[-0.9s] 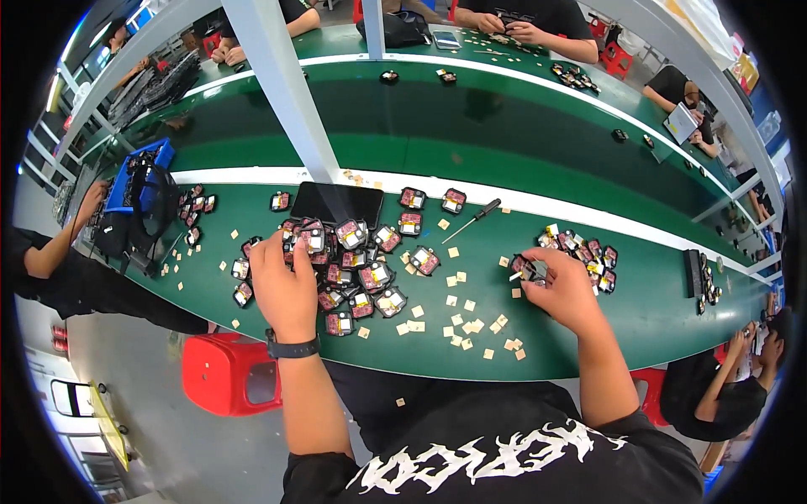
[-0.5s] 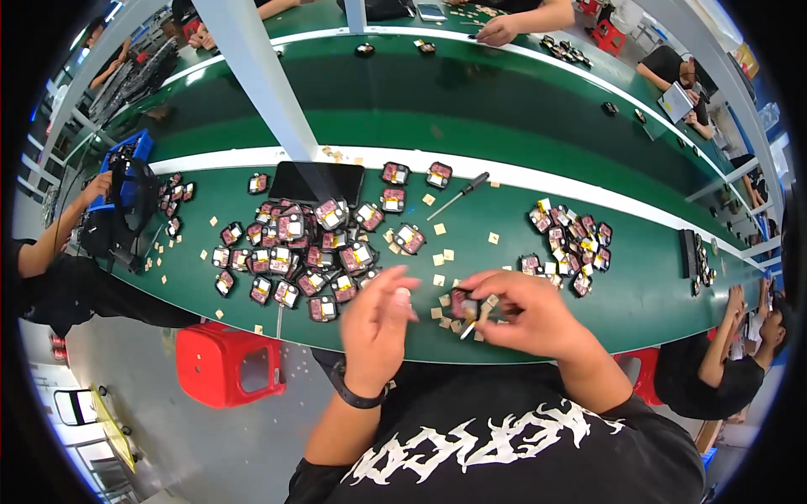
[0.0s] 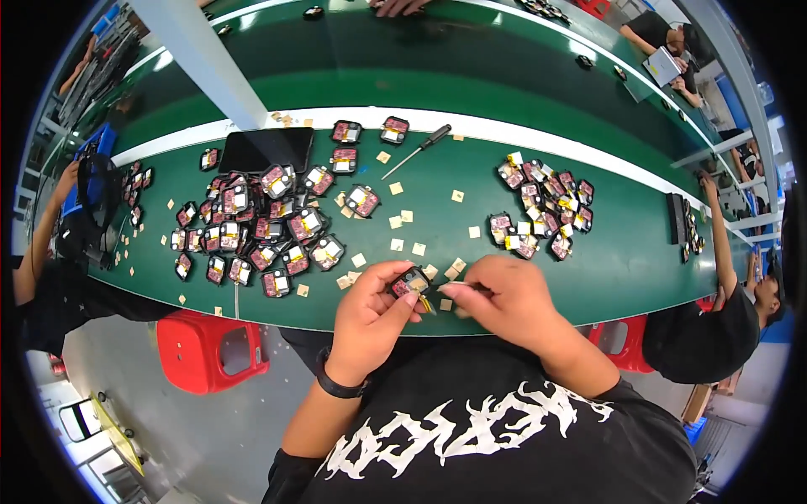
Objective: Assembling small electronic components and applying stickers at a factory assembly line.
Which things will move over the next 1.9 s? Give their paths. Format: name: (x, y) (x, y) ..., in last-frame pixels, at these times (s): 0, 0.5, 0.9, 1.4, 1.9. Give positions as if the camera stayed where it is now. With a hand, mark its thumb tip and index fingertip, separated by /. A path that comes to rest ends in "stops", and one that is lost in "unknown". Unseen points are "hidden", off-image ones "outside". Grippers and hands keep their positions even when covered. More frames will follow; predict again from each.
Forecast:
metal tweezers: (446, 290) (438, 283) (442, 290) (448, 291) (448, 269)
right hand: (450, 291)/(471, 289) (450, 291)/(457, 287) (445, 298)/(449, 291) (439, 301)/(444, 294) (441, 291)/(436, 279)

